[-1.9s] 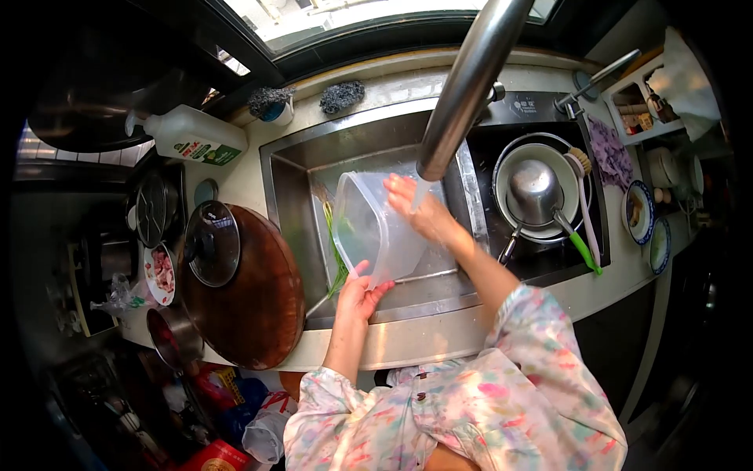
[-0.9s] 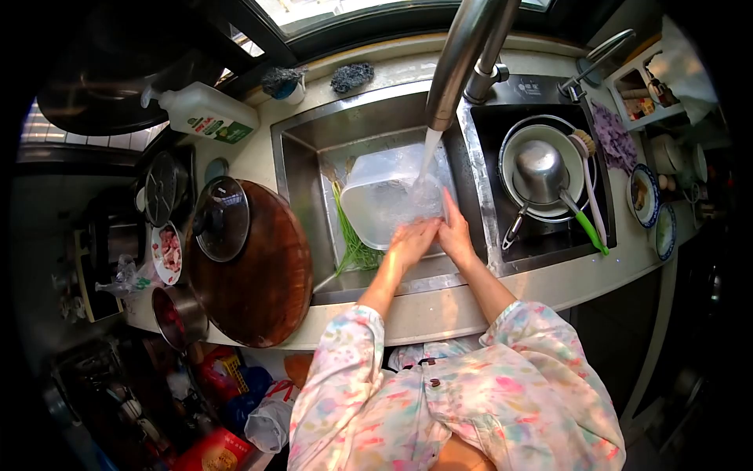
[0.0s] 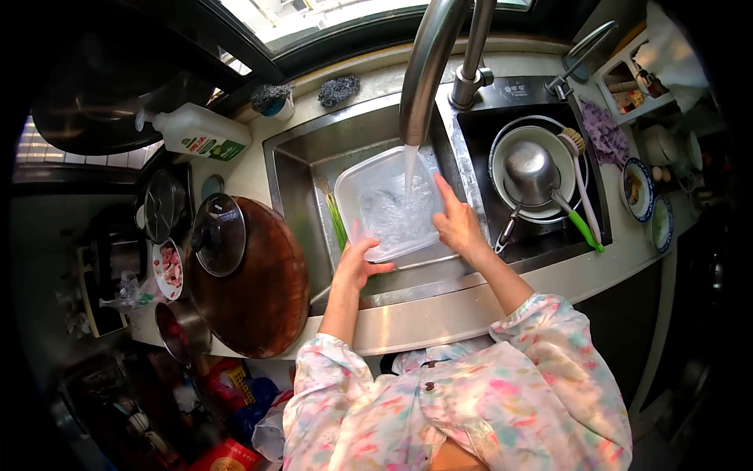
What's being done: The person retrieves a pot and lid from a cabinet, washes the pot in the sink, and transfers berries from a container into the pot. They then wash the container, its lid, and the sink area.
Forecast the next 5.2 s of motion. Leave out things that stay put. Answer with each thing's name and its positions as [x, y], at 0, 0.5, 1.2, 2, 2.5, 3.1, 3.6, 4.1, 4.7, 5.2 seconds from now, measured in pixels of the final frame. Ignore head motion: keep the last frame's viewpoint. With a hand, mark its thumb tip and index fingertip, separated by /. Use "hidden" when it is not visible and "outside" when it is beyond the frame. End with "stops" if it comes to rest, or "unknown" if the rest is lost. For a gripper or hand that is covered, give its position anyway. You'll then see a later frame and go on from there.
clear plastic container: [391, 205] [350, 212] [339, 248] [178, 340] [156, 377] [158, 344] [153, 341] stops
red square plastic lid: hidden hidden hidden [128, 296] [128, 296] [128, 296] [128, 296] [128, 296] [126, 294] [98, 326]
left hand: [374, 239]/[360, 222] [325, 251]/[309, 215] [306, 283]/[292, 273] [199, 382]/[185, 364] [181, 392]/[176, 385] [171, 359]/[176, 354] [156, 362]/[165, 356] [148, 358]/[155, 355] [130, 304]/[137, 301] [107, 335]/[109, 331]
right hand: [441, 217]/[439, 179] [477, 49]/[480, 44] [470, 133]/[469, 118] [270, 336]/[258, 327] [201, 386]/[209, 375] [178, 340]/[178, 340] [200, 249]/[193, 227] [214, 304]/[208, 292] [246, 393]/[243, 388] [266, 406]/[266, 401]

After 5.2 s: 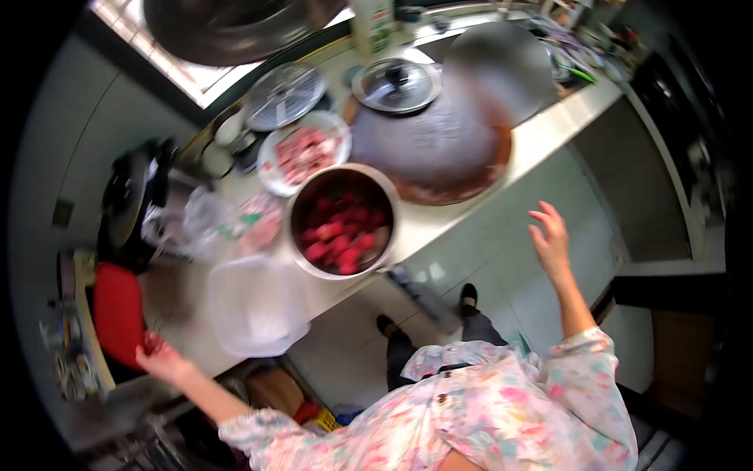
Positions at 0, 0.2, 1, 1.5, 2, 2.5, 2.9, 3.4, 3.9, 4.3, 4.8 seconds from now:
red square plastic lid: [119, 313] [163, 204] [507, 45] [495, 53] [509, 54] [509, 53] [508, 61] [502, 60] [507, 66] [491, 73] [511, 67]
purple dishcloth: [563, 34] [563, 34] [563, 34] [563, 34] [559, 27] [507, 28] [519, 27] [506, 51] [518, 68] [526, 80] [496, 52]
left hand: [137, 345]/[140, 336] [165, 291]/[168, 283] [494, 50]/[497, 49] [482, 50]/[481, 51] [501, 51]/[497, 52] [504, 50]/[499, 51] [507, 55]/[500, 56] [504, 51]/[501, 52] [528, 73]/[513, 61] [515, 76]/[499, 73] [543, 71]/[518, 61]
right hand: [534, 228]/[534, 215] [548, 204]/[547, 191] [574, 103]/[570, 98] [534, 40]/[531, 38] [559, 21]/[558, 24] [493, 7]/[495, 9] [514, 24]/[510, 24] [511, 58]/[502, 55] [524, 60]/[517, 59] [520, 72]/[517, 75] [499, 62]/[490, 54]

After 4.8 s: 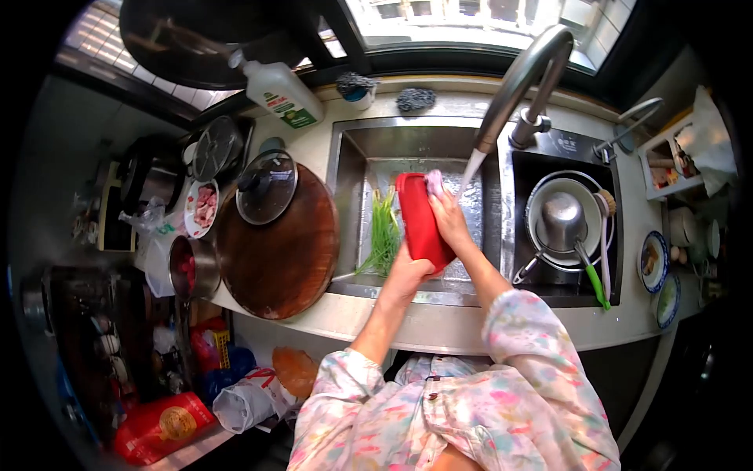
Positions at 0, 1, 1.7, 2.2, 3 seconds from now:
red square plastic lid: [422, 223] [288, 262] stops
purple dishcloth: [434, 184] [442, 206] [456, 222] [460, 239] [495, 223]
left hand: [432, 267]/[424, 223] [275, 294]/[266, 281] [450, 220]/[451, 210] [474, 242]/[469, 241] [504, 239]/[484, 216]
right hand: [430, 201]/[431, 182] [462, 196]/[457, 201] [474, 207]/[472, 207] [455, 214]/[446, 203] [500, 184]/[498, 177]

